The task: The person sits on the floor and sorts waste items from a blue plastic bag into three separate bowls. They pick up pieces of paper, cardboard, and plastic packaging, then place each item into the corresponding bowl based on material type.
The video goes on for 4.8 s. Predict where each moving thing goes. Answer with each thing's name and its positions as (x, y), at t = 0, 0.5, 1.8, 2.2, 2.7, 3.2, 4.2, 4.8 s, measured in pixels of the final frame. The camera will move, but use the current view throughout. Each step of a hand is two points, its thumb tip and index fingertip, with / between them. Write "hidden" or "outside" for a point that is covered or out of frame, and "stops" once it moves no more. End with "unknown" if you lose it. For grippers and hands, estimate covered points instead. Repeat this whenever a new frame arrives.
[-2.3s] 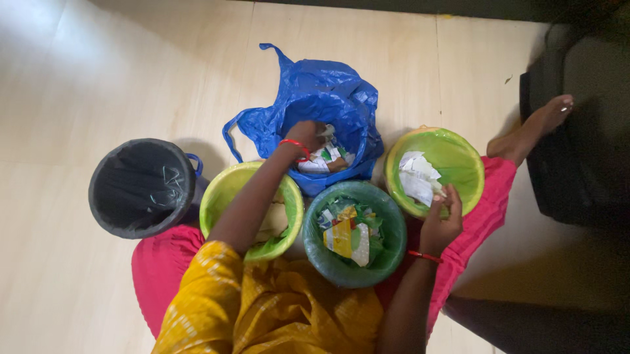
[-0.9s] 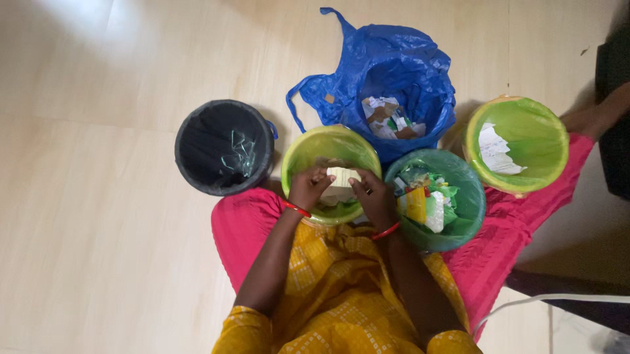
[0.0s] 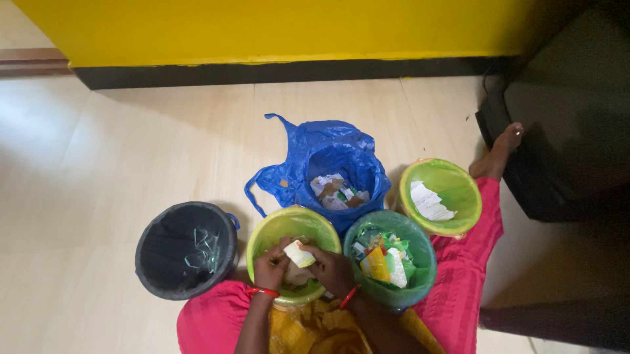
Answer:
white and yellow carton scrap: (299, 254) (300, 253) (285, 255) (287, 258) (284, 256) stops
brown cardboard scrap: hidden hidden hidden hidden (332, 163) (339, 173) (333, 189) (308, 259)
small crumpled white paper scrap: hidden hidden hidden hidden (325, 158) (341, 154) hidden hidden
left hand: (288, 256)/(288, 238) (288, 253)/(290, 244) (271, 248)/(274, 243) (271, 252)/(275, 247) (270, 251)/(273, 247) (268, 252)/(272, 247) (269, 252)/(272, 246) (296, 261)/(296, 253)
right hand: (306, 263)/(301, 246) (309, 254)/(305, 243) (315, 207)/(303, 180) (320, 194)/(309, 181) (322, 173)/(318, 162) (340, 166)/(333, 158) (337, 193)/(343, 175) (317, 260)/(319, 240)

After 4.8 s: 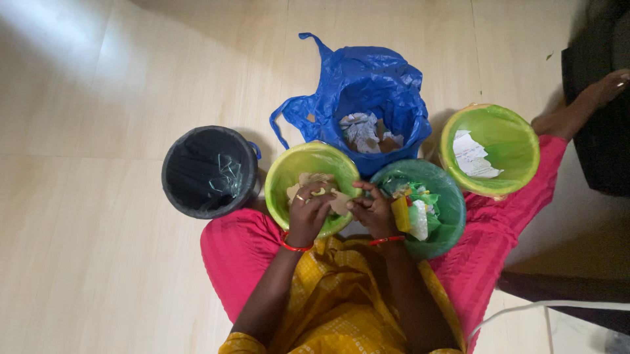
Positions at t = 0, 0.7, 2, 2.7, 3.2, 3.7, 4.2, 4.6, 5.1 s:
brown cardboard scrap: (340, 203) (373, 213) (325, 186) (322, 179) stops
rounded white paper with writing: hidden hidden hidden hidden hidden (380, 120) (377, 171) (371, 212) (373, 204)
left hand: (328, 203)/(330, 195) (304, 185)/(302, 171) (301, 186)/(303, 181) (298, 185)/(301, 181) (298, 184)/(301, 179) (301, 183)/(303, 178) (325, 194)/(326, 184) (352, 208)/(351, 193) (352, 215)/(352, 196)
right hand: (349, 205)/(354, 185) (376, 206)/(371, 188) (331, 192)/(332, 178) (376, 132)/(365, 125) (371, 125)/(363, 122) (403, 134)/(399, 123) (396, 194)/(399, 176) (387, 212)/(387, 203) (392, 206)/(394, 202)

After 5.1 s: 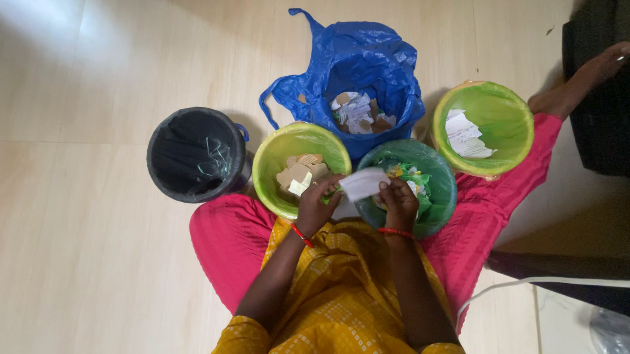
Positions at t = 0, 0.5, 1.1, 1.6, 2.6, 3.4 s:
rounded white paper with writing: (363, 184) (364, 186) (359, 186) (358, 184) (436, 155) (469, 131)
left hand: (342, 195)/(341, 176) (340, 193)/(342, 186) (337, 190)/(339, 185) (337, 190)/(338, 185) (335, 184)/(338, 179) (378, 115)/(372, 116)
right hand: (382, 185)/(384, 181) (380, 186)/(386, 181) (375, 193)/(381, 178) (373, 196)/(377, 184) (456, 167)/(466, 158) (488, 151)/(510, 140)

